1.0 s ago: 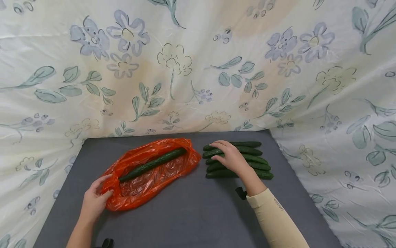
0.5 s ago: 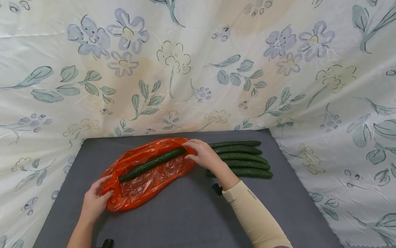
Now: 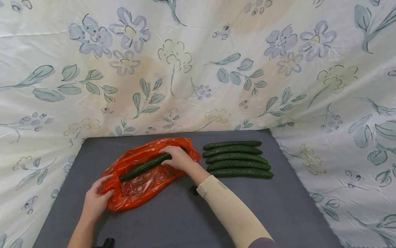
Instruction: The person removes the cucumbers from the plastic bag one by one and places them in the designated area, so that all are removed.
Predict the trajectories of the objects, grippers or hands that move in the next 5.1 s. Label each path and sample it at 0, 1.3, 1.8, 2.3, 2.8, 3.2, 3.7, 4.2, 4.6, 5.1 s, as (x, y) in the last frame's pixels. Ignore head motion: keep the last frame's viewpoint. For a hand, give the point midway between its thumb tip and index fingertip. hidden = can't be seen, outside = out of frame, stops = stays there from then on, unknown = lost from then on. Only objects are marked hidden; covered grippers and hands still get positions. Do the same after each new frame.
green cucumber: (153, 163) (154, 166) (148, 164) (148, 161) (166, 159) (181, 158) (198, 158) (213, 159) (224, 162) (236, 167)
right hand: (161, 158) (161, 163) (156, 162) (157, 159) (180, 156) (194, 157) (211, 157) (225, 160) (235, 164) (245, 170)

